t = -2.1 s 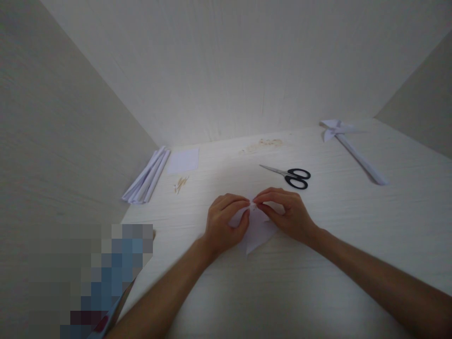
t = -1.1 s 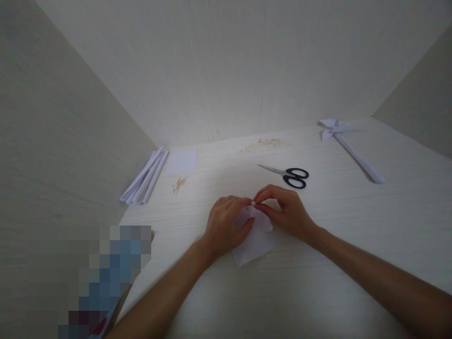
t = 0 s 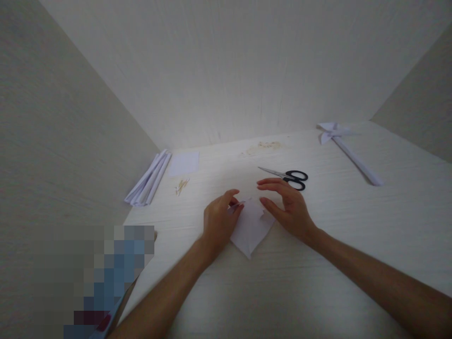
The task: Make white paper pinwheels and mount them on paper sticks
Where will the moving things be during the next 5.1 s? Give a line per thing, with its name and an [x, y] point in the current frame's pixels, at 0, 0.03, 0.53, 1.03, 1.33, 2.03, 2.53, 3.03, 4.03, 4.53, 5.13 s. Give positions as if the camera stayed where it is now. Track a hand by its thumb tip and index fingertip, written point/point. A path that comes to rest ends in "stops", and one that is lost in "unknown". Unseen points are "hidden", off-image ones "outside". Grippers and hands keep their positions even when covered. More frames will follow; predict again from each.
white paper pinwheel head: [250, 226] [251, 226] [259, 227] [258, 219] [258, 223] [259, 214] [258, 216] [257, 220] [255, 226] stops
wooden toothpick: [242, 202] [241, 202] [248, 206] [250, 198] [248, 199] hidden hidden hidden hidden hidden hidden
left hand: [240, 205]/[240, 192] [239, 205]/[238, 191] [246, 206]/[247, 196] [242, 201]/[236, 192] [247, 200]/[247, 196] [241, 198]/[239, 196] [242, 198]/[240, 196] [243, 200]/[240, 197] [245, 205]/[249, 204] stops
right hand: [262, 200]/[257, 193] [264, 198]/[259, 192] [252, 208]/[256, 209] [258, 200]/[257, 204] [255, 203]/[255, 208] [270, 192]/[268, 186] [261, 196]/[262, 194] [257, 203]/[254, 209] [256, 206]/[253, 214] [256, 208]/[253, 213] [256, 210]/[255, 214]

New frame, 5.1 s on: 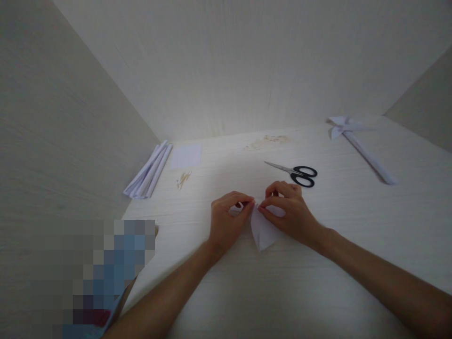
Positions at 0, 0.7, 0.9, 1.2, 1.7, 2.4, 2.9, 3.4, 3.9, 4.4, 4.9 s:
white paper pinwheel head: [264, 226] [269, 225] [270, 225] [270, 225] [269, 223] [266, 221] [266, 220] [266, 219] [269, 217] [275, 212] [274, 210]
right hand: [262, 207]/[261, 211] [262, 205]/[262, 209] [262, 205]/[261, 209] [262, 205]/[261, 209] [266, 205]/[261, 206] [266, 207]/[261, 209] [265, 208]/[260, 210] [266, 205]/[261, 206] [266, 203]/[262, 206] [289, 188]/[283, 182] [280, 200]/[282, 187]

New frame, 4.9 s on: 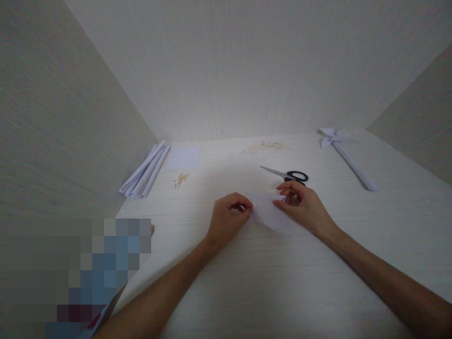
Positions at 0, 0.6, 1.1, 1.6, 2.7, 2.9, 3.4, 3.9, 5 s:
white paper pinwheel head: [269, 211] [264, 210] [262, 210] [262, 209] [261, 206] [261, 206] [260, 205] [261, 205] [263, 202]
left hand: [249, 208]/[253, 209] [251, 208]/[255, 208] [253, 208]/[256, 209] [252, 210]/[259, 212] [253, 210]/[261, 212] [251, 210]/[260, 211] [252, 211]/[259, 210] [254, 207]/[260, 201] [255, 205]/[257, 201]
right hand: [274, 202]/[277, 190] [271, 205]/[267, 207] [269, 207]/[264, 209] [270, 206]/[264, 209] [268, 205]/[265, 208] [268, 204]/[266, 208] [267, 205]/[261, 204] [269, 203]/[264, 205] [266, 207]/[272, 199]

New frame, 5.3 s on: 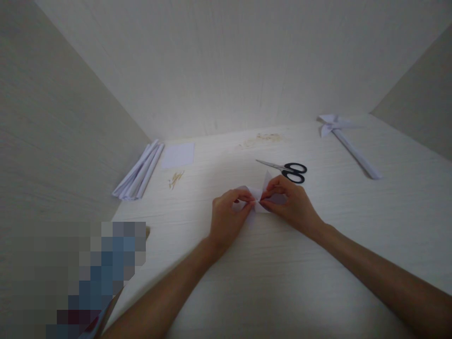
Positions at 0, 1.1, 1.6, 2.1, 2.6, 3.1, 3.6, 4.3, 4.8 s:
white paper pinwheel head: [258, 199] [265, 192] [265, 192] [261, 195] [258, 198] stops
right hand: [262, 202]/[268, 194] [293, 180]/[283, 184] [279, 194]/[274, 195] [267, 193]/[269, 200] [267, 194]/[262, 200] [265, 197]/[259, 202] [264, 197]/[261, 203] [264, 196]/[264, 189] [264, 196]/[264, 190]

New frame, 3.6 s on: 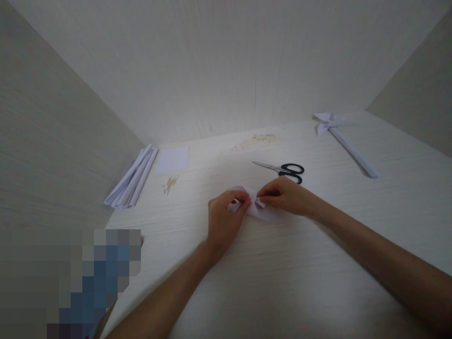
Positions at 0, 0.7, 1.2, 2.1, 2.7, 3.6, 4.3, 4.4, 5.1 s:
left hand: [248, 201]/[249, 199] [248, 201]/[249, 197] [248, 201]/[249, 198] [249, 200]/[248, 190] [249, 202]/[250, 193] stops
right hand: [262, 201]/[258, 208] [261, 200]/[261, 193] [261, 199]/[261, 194] [259, 198]/[254, 193] [259, 199]/[256, 190] [259, 197]/[256, 180] [262, 193]/[257, 191] [258, 202]/[251, 198] [253, 201]/[253, 202]

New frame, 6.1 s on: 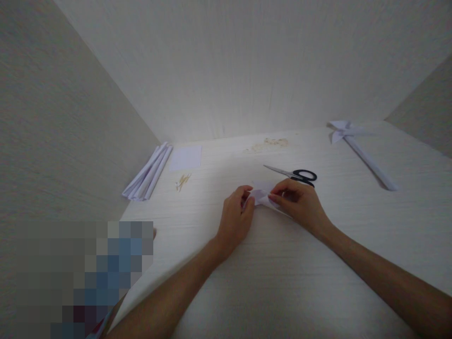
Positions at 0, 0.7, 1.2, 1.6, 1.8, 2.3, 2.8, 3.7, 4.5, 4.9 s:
white paper pinwheel head: [261, 198] [264, 190] [263, 187] [263, 187] [262, 187] [265, 188] [263, 188] stops
left hand: [253, 198]/[255, 191] [261, 194]/[268, 191] [257, 197]/[262, 183] [256, 195]/[261, 183] [254, 194]/[261, 183] [263, 198]/[260, 187] [266, 202]/[255, 189] [264, 199]/[254, 190] [263, 199]/[260, 185] [259, 197]/[260, 184]

